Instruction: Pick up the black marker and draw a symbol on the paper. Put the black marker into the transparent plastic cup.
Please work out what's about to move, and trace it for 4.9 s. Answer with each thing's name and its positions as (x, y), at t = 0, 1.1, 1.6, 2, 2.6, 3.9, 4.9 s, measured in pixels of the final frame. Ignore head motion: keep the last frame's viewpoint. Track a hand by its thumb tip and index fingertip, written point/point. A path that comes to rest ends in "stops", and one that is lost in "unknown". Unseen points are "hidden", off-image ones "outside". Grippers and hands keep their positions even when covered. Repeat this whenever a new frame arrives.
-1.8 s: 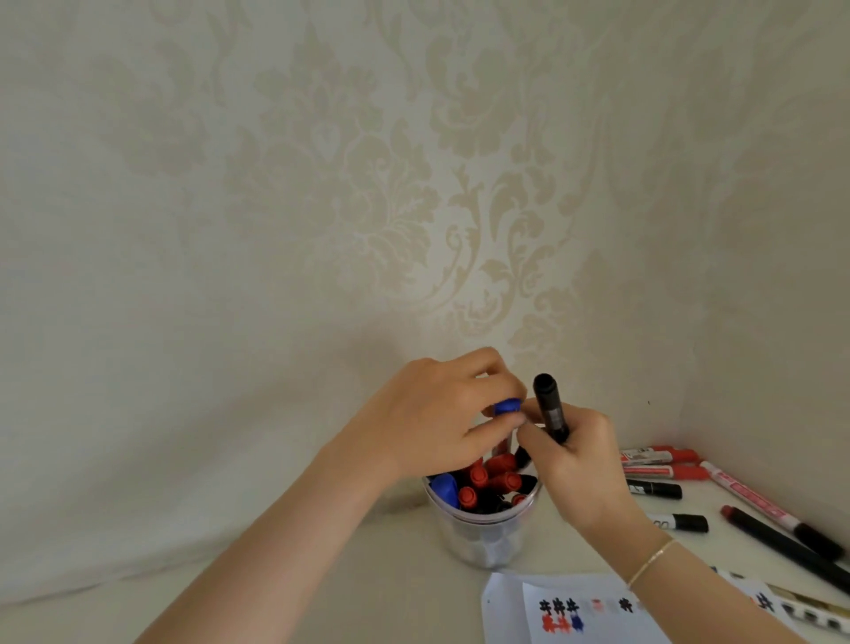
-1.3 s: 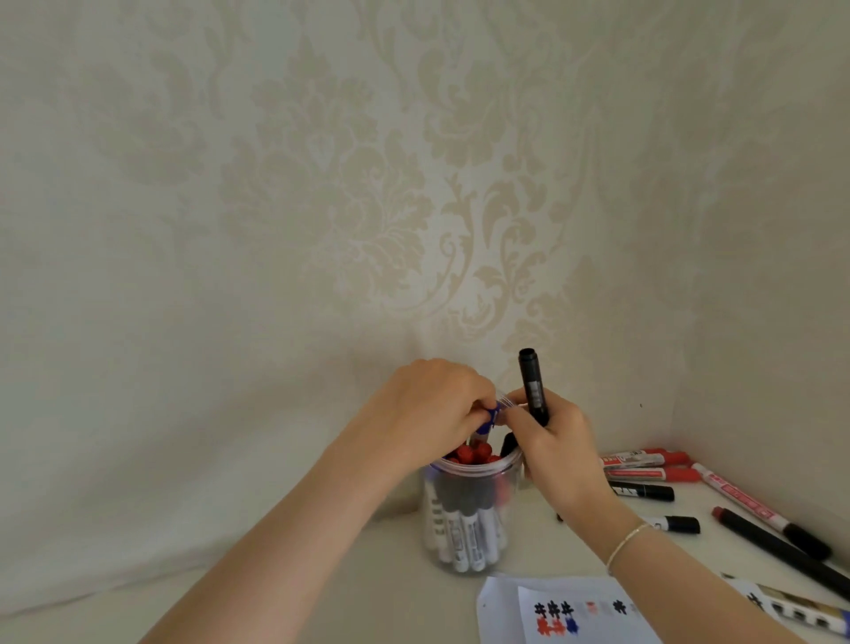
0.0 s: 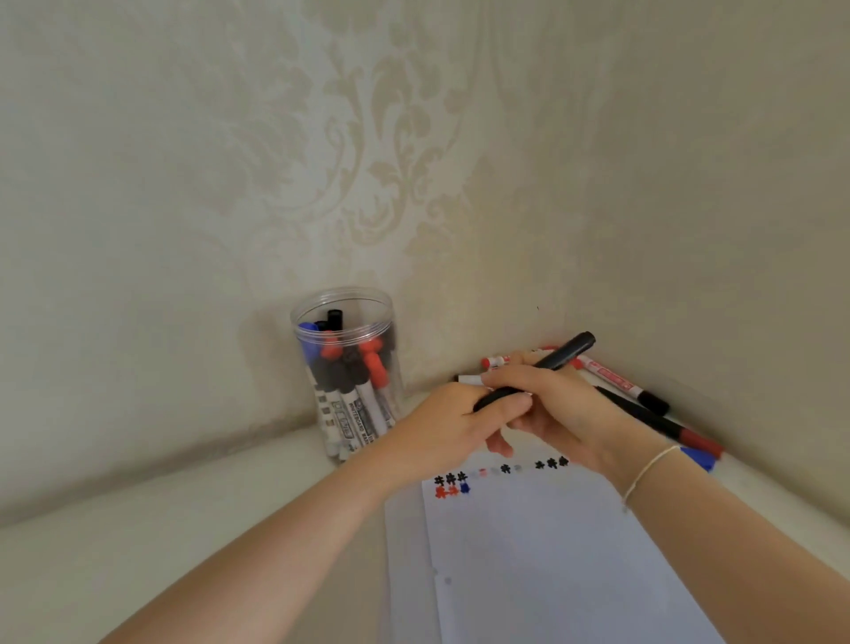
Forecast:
all-black marker: (538, 369) (517, 435) (513, 435) (515, 434) (553, 424) (492, 437) (500, 381)
left hand: (531, 396)/(525, 434) (474, 512)/(472, 435) (475, 514)/(473, 438) (476, 515)/(473, 439) (452, 451)/(467, 436) (468, 449)/(475, 446) (502, 388)/(490, 399)
right hand: (478, 383)/(509, 391) (482, 444)/(492, 450) (483, 446)/(496, 454) (481, 445)/(494, 452) (494, 403)/(504, 420) (487, 398)/(517, 404) (504, 350)/(523, 368)

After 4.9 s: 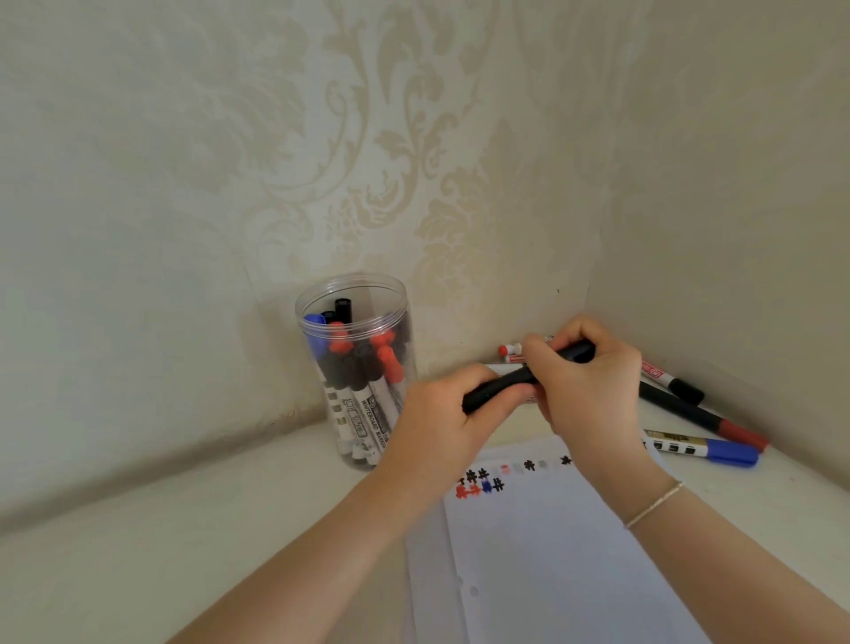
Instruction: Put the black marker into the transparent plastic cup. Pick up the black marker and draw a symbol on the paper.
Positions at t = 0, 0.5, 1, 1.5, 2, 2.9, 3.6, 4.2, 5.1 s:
all-black marker: (527, 374) (388, 243) (372, 290) (367, 294) (379, 306) hidden hidden hidden hidden
white whiteboard marker with black cap: (524, 398) (524, 398) (462, 356) (458, 326) (449, 337) (515, 324) (546, 327) (547, 322) (537, 305)
left hand: (532, 383)/(517, 394) (389, 220)/(377, 236) (365, 234)/(348, 242) (378, 260)/(363, 263) (376, 310)/(383, 311) (506, 365)/(480, 352) (521, 384)/(534, 384) (531, 366)/(532, 389) (522, 359)/(509, 415)
right hand: (529, 340)/(553, 360) (512, 335)/(505, 330) (458, 364)/(440, 347) (449, 309)/(440, 296) (444, 312)/(436, 301) (516, 305)/(523, 303) (494, 340)/(513, 351) (467, 340)/(508, 369) (466, 337)/(499, 364)

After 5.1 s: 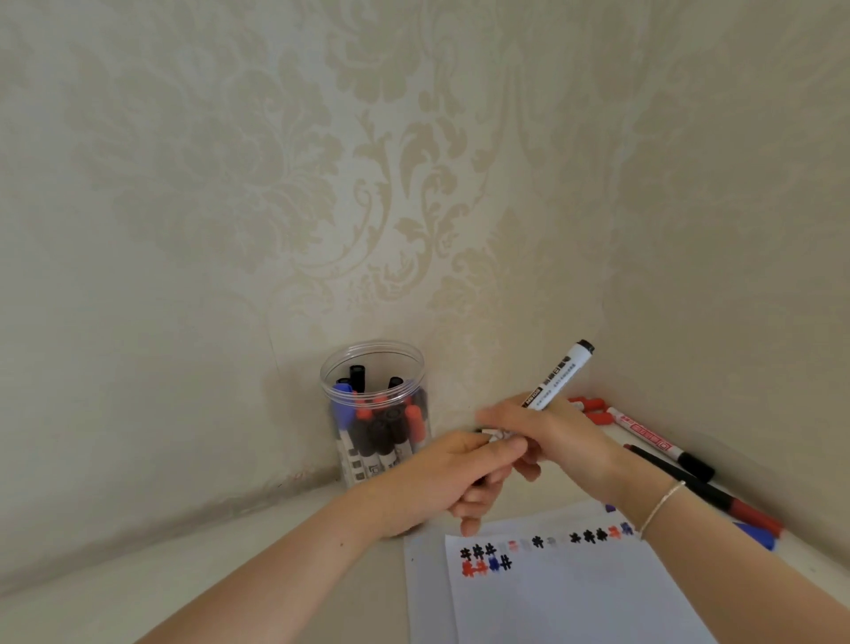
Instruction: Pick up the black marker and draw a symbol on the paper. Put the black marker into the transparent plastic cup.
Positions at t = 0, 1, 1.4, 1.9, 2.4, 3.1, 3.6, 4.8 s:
white whiteboard marker with black cap: (541, 396) (540, 404) (559, 404) (602, 422) (576, 488) (575, 489) (570, 491) (567, 501)
left hand: (529, 436)/(516, 494) (526, 434)/(526, 455) (529, 455)/(504, 492) (497, 481)/(480, 506) (489, 516)/(481, 522) (494, 517)/(478, 517) (492, 514)/(477, 518) (497, 523)/(503, 505)
right hand: (474, 411)/(506, 438) (466, 409)/(507, 438) (497, 419)/(543, 442) (529, 436)/(559, 449) (527, 495)/(548, 513) (533, 510)/(542, 515) (531, 513)/(536, 518) (517, 487)/(528, 497)

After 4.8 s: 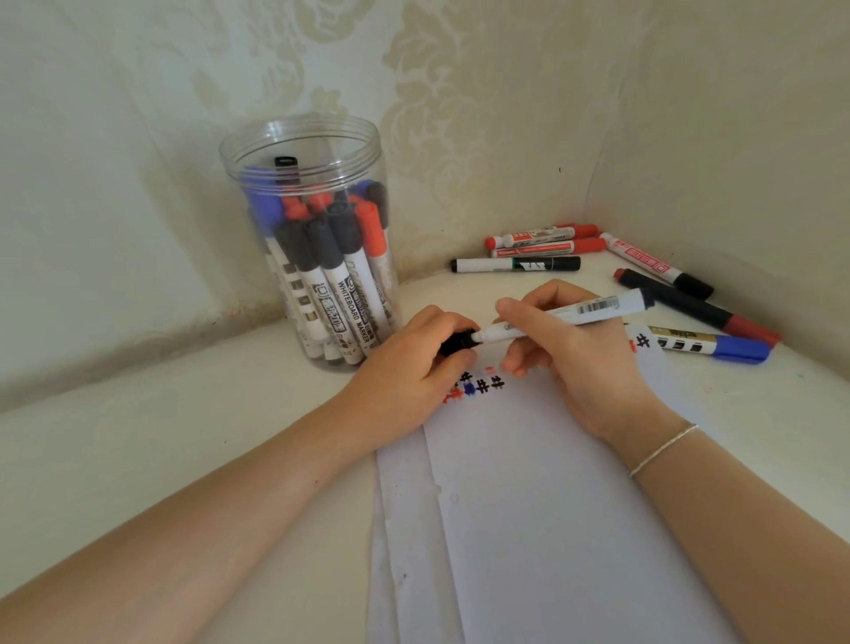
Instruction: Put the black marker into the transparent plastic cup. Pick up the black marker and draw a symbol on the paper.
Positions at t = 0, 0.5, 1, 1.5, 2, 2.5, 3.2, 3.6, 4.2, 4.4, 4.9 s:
white whiteboard marker with black cap: (558, 319) (531, 313) (507, 322) (486, 156) (296, 60) (328, 160) hidden hidden hidden hidden hidden
white marker with black label and cap: (515, 264) (515, 264) (515, 264) (515, 264) (515, 264) (505, 256) (599, 83) (711, 119) (828, 113) (673, 234) (595, 304)
left hand: (474, 348)/(481, 330) (482, 315)/(490, 316) (463, 301)/(448, 346) (472, 94)/outside outside (357, 106)/(345, 115) (528, 44)/(489, 70) (585, 237)/(542, 290) (541, 253)/(476, 316) (523, 345)/(494, 328) (515, 415)/(492, 348)
right hand: (501, 306)/(512, 317) (532, 277)/(529, 303) (545, 288)/(565, 318) (519, 164)/(522, 215) (475, 212)/(468, 197) (479, 259)/(462, 252) (515, 110)/(564, 140) (516, 204)/(573, 225) (610, 191)/(618, 219) (547, 274)/(572, 284) (530, 333)/(545, 338)

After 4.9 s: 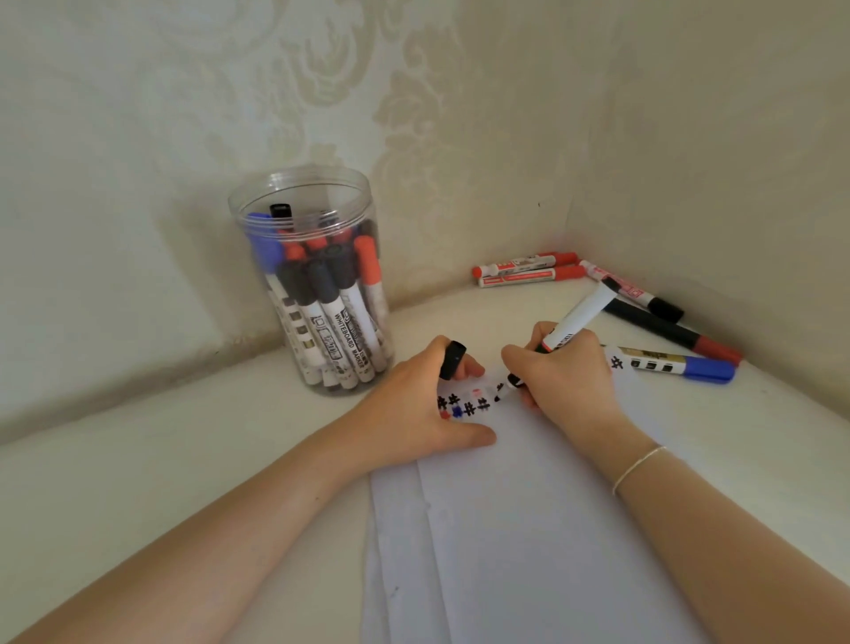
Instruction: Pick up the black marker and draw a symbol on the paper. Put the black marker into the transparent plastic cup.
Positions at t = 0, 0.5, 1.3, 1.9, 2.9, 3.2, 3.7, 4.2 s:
white marker with black label and cap: (563, 332) (567, 330) (556, 329) (561, 325) (557, 338) (550, 342) (516, 312) (446, 251)
left hand: (500, 434)/(477, 372) (498, 434)/(489, 371) (498, 432)/(488, 370) (497, 429)/(486, 374) (484, 384)/(481, 371) (490, 382)/(482, 371) (486, 328)/(493, 334) (447, 223)/(409, 274)
right hand: (513, 357)/(526, 361) (514, 361)/(526, 364) (511, 360)/(521, 362) (513, 352)/(526, 361) (501, 329)/(522, 349) (505, 328)/(523, 345) (551, 257)/(505, 308) (485, 193)/(541, 263)

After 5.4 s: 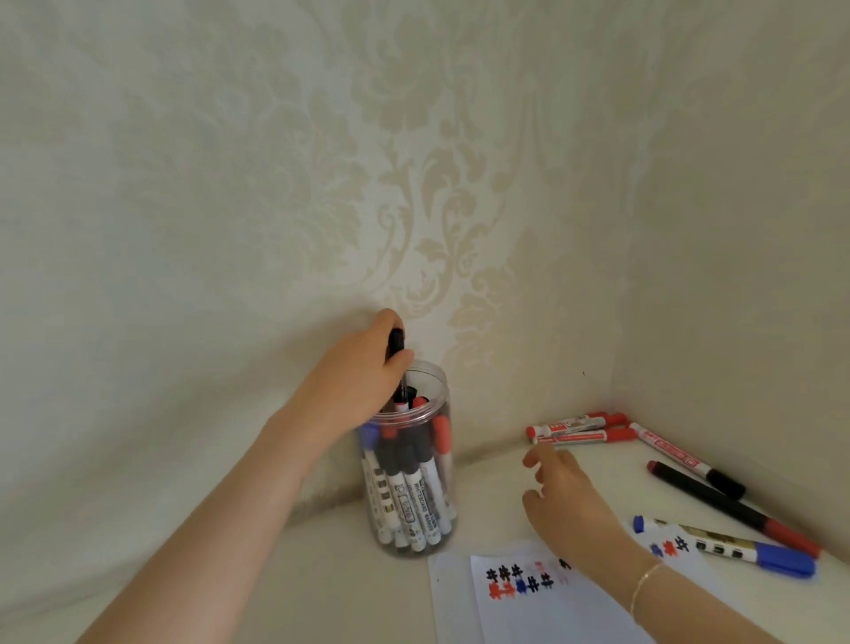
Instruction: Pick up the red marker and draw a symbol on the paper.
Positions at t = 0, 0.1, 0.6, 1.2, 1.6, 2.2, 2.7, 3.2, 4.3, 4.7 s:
red marker with red-striped label: (587, 437) (587, 437) (580, 457) (539, 406) (582, 466) (648, 436) (640, 508) (628, 503) (629, 501) (652, 508)
left hand: (410, 346)/(404, 341) (414, 365)/(407, 364) (412, 373)/(408, 371) (546, 455)/(517, 397) (581, 500)/(576, 540) (567, 555)/(516, 554) (580, 613)/(545, 556) (577, 618)/(552, 549) (578, 616)/(552, 551) (541, 537)/(543, 550)
right hand: (533, 487)/(520, 457) (555, 477)/(542, 442) (534, 445)/(517, 433) (547, 346)/(547, 364) (520, 481)/(570, 486) (589, 436)/(607, 451) (570, 487)/(584, 509) (579, 525)/(595, 544) (583, 527)/(605, 540) (572, 492)/(597, 506)

